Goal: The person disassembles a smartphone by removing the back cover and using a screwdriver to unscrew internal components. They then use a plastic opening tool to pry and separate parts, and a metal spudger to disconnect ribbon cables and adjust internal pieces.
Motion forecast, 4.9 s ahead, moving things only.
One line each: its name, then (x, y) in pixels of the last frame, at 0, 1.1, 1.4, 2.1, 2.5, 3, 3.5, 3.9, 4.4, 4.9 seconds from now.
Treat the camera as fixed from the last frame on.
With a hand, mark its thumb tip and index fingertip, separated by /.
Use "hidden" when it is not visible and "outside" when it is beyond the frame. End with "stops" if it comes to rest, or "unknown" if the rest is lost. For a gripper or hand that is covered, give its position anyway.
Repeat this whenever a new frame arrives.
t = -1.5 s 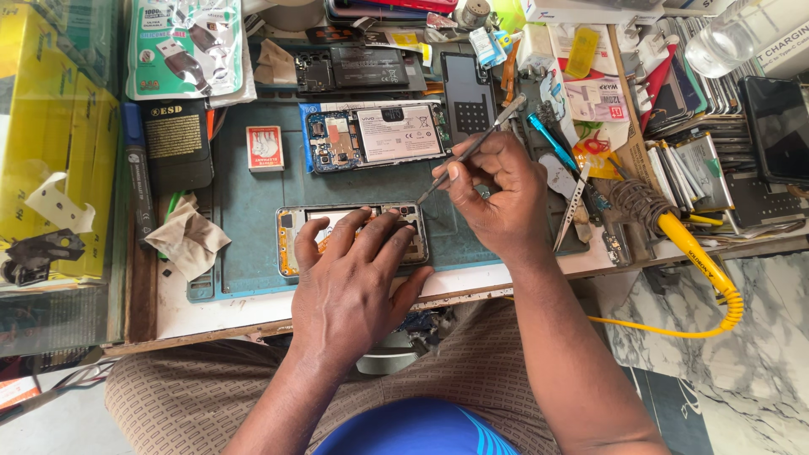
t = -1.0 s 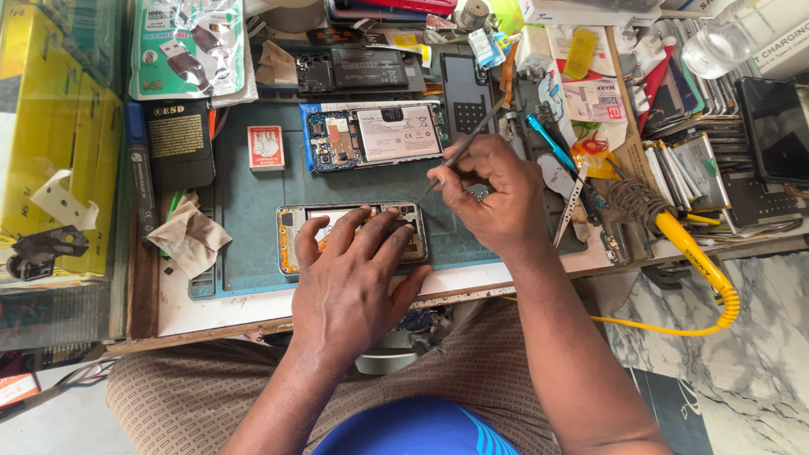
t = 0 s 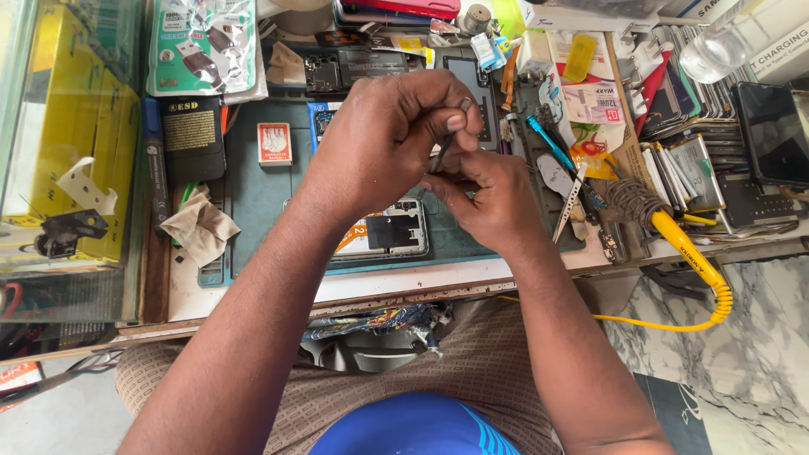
thin metal spudger: (447, 139) (470, 137) (467, 127) (469, 127) (464, 128) (511, 129) (509, 236) (504, 296) (501, 297) (502, 286)
left hand: (461, 112)/(467, 121) (471, 116)/(477, 110) (471, 109)/(481, 99) (470, 114)/(472, 107) (464, 123)/(462, 114) (465, 94)/(456, 87) (416, 222)/(412, 178) (400, 265)/(380, 206) (398, 262)/(379, 203) (396, 257)/(377, 198)
right hand: (428, 183)/(436, 171) (437, 178)/(441, 163) (433, 173)/(434, 154) (431, 170)/(428, 160) (425, 167)/(420, 163) (459, 150)/(465, 139) (484, 230)/(496, 222) (460, 282)/(459, 271) (455, 277)/(460, 271) (453, 277)/(458, 272)

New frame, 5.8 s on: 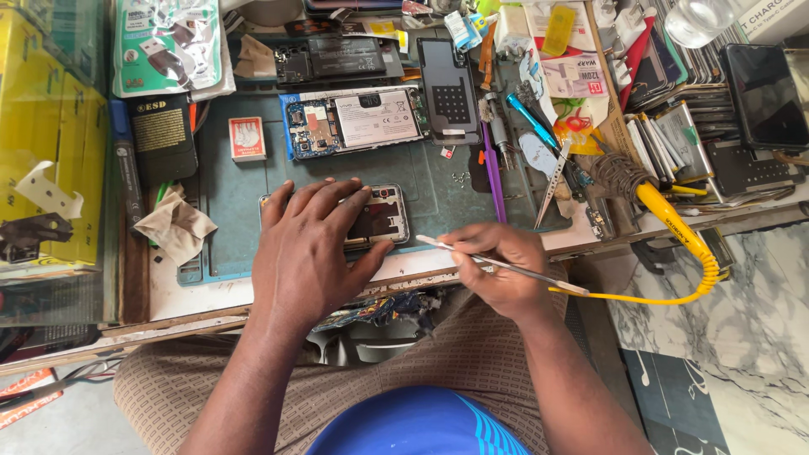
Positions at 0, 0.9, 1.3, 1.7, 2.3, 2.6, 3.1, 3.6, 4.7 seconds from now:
thin metal spudger: (502, 265) (475, 204) (505, 197) (539, 211) (539, 209) (536, 207) (470, 285) (474, 297) (531, 191)
right hand: (453, 255)/(460, 252) (457, 186)/(477, 183) (475, 177)/(498, 180) (515, 178)/(528, 188) (513, 176)/(528, 185) (511, 175)/(528, 186) (428, 252)/(456, 254) (428, 261)/(455, 265) (500, 150)/(513, 134)

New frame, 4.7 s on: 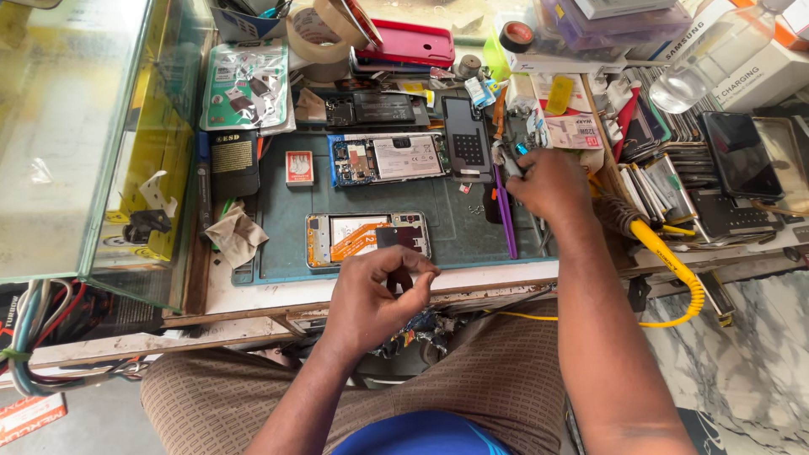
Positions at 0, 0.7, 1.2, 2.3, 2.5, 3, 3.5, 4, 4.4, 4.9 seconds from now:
thin metal spudger: (538, 217) (545, 182) stops
silver precision screwdriver: (509, 162) (500, 234) (497, 245) (497, 255) (496, 256) (495, 257) (495, 237) (488, 232) (496, 243) (491, 240)
left hand: (427, 280)/(426, 274) (441, 276)/(435, 273) (441, 278)/(436, 274) (440, 276)/(437, 274) (441, 278)/(438, 275) (442, 278)/(441, 275) (438, 269)/(440, 255) (429, 255)/(435, 254) (428, 259)/(433, 263) (431, 256)/(436, 256)
right hand: (511, 182)/(522, 169) (480, 254)/(486, 226) (476, 264)/(487, 235) (474, 271)/(485, 246) (472, 272)/(483, 247) (472, 275)/(482, 247) (478, 253)/(489, 228) (473, 246)/(484, 222) (473, 255)/(482, 237) (470, 255)/(533, 194)

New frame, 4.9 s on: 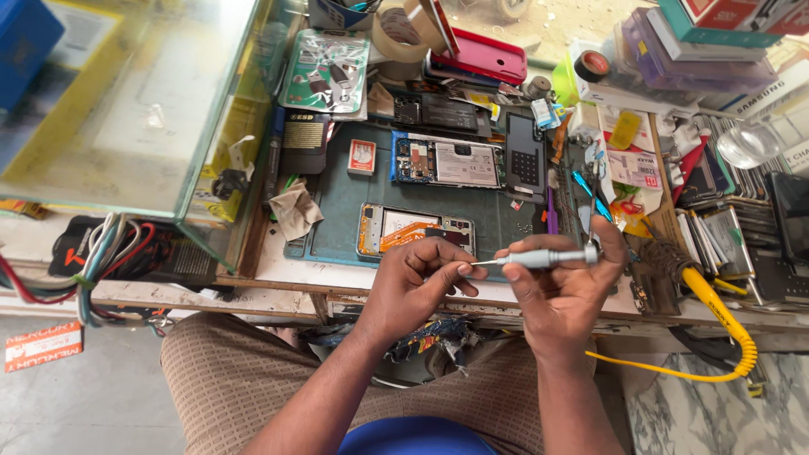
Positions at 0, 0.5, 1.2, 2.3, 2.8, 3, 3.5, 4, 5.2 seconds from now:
silver precision screwdriver: (541, 258) (554, 252) (546, 250) (538, 254) (613, 258) (605, 270) (621, 273) (566, 225) (502, 174)
left hand: (465, 265)/(470, 266) (476, 261)/(494, 267) (470, 255)/(489, 263) (469, 246)/(490, 256) (514, 259)/(506, 254) (541, 244)/(529, 236) (556, 212)/(532, 208) (473, 266)/(451, 194) (460, 246)/(438, 185)
right hand: (510, 271)/(589, 219) (537, 263)/(600, 205) (543, 253)/(597, 194) (544, 252)/(577, 206) (628, 249)/(666, 227) (615, 264)/(650, 240) (632, 267)/(667, 245) (549, 229)/(608, 190) (477, 185)/(512, 141)

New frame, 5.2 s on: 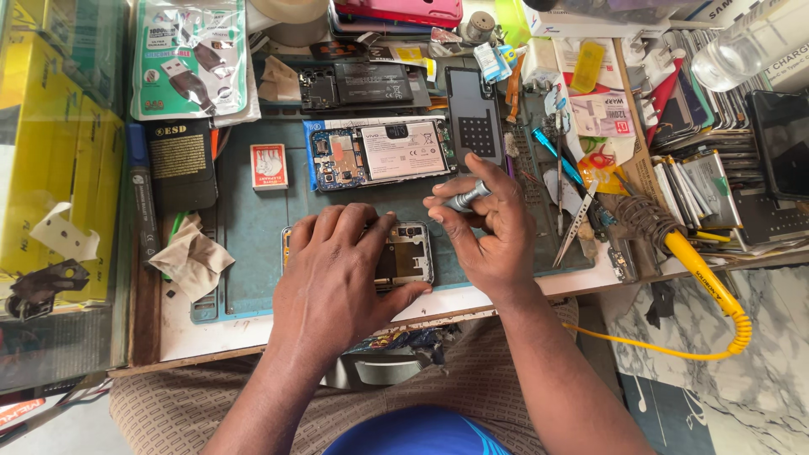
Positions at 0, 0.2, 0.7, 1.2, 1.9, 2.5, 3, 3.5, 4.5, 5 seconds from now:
silver precision screwdriver: (464, 198) (464, 201) (458, 207) (456, 207) (463, 203) (461, 209) (468, 202) (472, 193) (475, 202) (498, 202)
left hand: (427, 295)/(387, 218) (426, 296)/(388, 219) (427, 299)/(389, 221) (428, 298)/(388, 220) (430, 296)/(390, 220) (427, 291)/(402, 227) (448, 221)/(458, 208) (454, 218)/(448, 201) (423, 252)/(421, 209) (426, 305)/(381, 226)
right hand: (435, 211)/(470, 157) (434, 213)/(469, 159) (429, 221)/(449, 179) (439, 215)/(442, 183) (441, 210)/(454, 174) (446, 222)/(459, 174) (439, 214)/(458, 176) (450, 199)/(452, 173) (453, 216)/(483, 160) (484, 212)/(528, 153)

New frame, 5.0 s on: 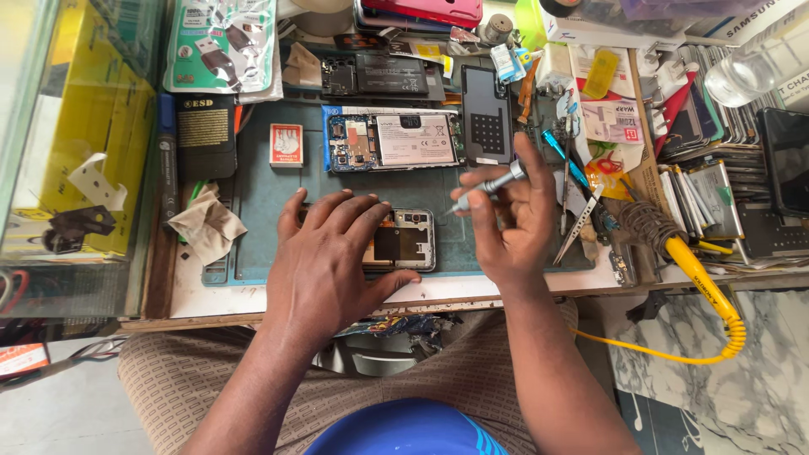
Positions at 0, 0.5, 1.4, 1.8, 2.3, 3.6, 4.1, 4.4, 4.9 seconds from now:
silver precision screwdriver: (488, 187) (473, 242) (463, 258) (462, 259) (463, 266) (455, 256) (618, 203) (544, 171) (517, 180)
left hand: (414, 279)/(379, 203) (408, 271)/(375, 204) (407, 275)/(373, 208) (406, 279)/(374, 209) (407, 280)/(374, 213) (446, 277)/(443, 246) (409, 287)/(406, 233) (397, 293)/(390, 229) (392, 291)/(381, 235)
right hand: (474, 195)/(517, 143) (456, 252)/(489, 204) (443, 268)/(468, 231) (446, 271)/(464, 237) (445, 276)/(465, 246) (446, 263)/(457, 235) (588, 209)/(635, 165) (539, 186)/(550, 150) (571, 179)/(582, 159)

